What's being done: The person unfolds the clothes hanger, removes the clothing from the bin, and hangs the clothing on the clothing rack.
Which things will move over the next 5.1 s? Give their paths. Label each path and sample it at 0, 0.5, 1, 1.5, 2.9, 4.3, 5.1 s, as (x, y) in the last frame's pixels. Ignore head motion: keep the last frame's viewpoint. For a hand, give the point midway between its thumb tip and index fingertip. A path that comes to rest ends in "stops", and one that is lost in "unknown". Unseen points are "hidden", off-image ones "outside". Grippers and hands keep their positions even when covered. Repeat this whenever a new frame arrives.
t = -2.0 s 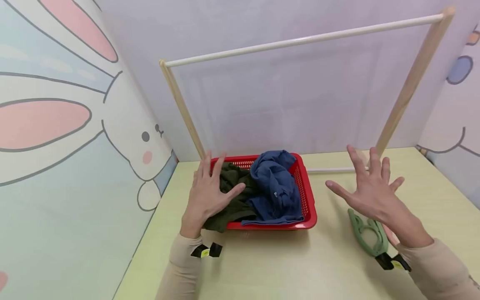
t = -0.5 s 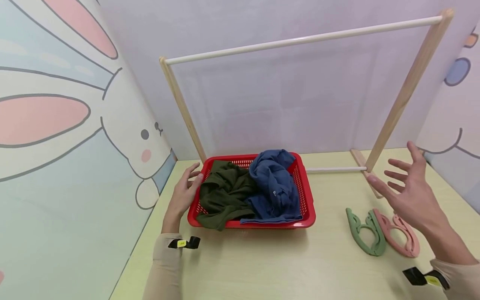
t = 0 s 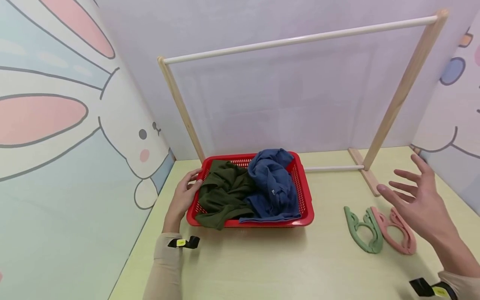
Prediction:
pink folding clothes hanger: (395, 232) (395, 232) (395, 232) (395, 232) (396, 228) (405, 220) (370, 158)
right hand: (402, 174) (408, 198) (408, 210) (406, 216) (402, 225) (409, 219) (373, 158)

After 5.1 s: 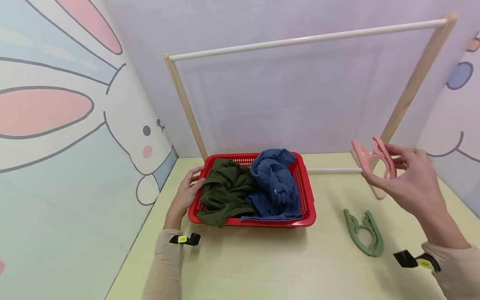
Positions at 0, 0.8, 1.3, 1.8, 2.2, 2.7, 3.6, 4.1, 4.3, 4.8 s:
pink folding clothes hanger: (376, 160) (342, 145) (345, 144) (344, 145) (340, 145) (333, 147) (323, 152) (321, 153) (320, 154) (319, 159)
left hand: (203, 173) (203, 173) (202, 173) (199, 171) (214, 156) (274, 141) (308, 145) (307, 146) stops
right hand: (377, 161) (344, 144) (346, 144) (346, 146) (342, 146) (334, 148) (323, 152) (322, 152) (323, 153) (332, 150)

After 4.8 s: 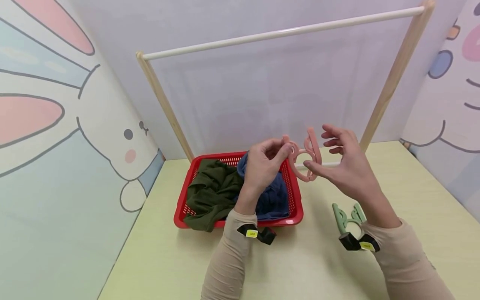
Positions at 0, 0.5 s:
pink folding clothes hanger: (304, 156) (306, 165)

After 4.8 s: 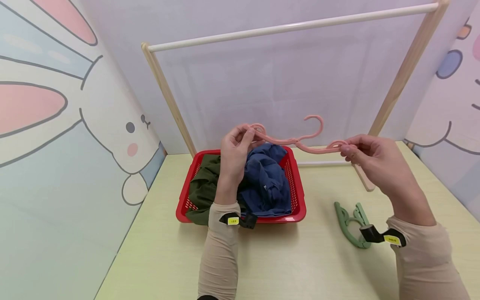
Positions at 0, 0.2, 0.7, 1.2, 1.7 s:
pink folding clothes hanger: (297, 142) (299, 149) (301, 154) (300, 151) (296, 143)
left hand: (255, 130) (259, 130) (281, 158) (279, 159) (276, 152)

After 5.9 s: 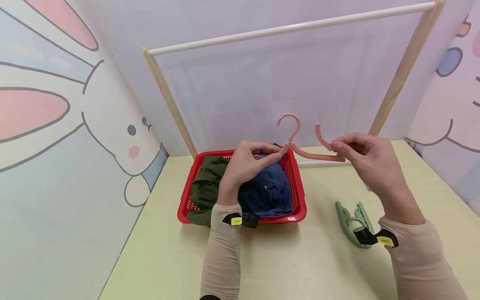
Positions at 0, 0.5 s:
left hand: (282, 155) (273, 152)
right hand: (335, 147) (345, 143)

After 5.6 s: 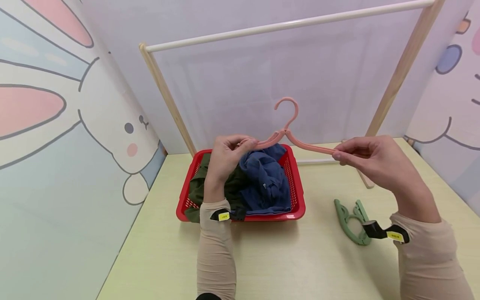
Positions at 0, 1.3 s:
pink folding clothes hanger: (285, 132) (301, 126)
left hand: (256, 142) (238, 133)
right hand: (340, 157) (357, 150)

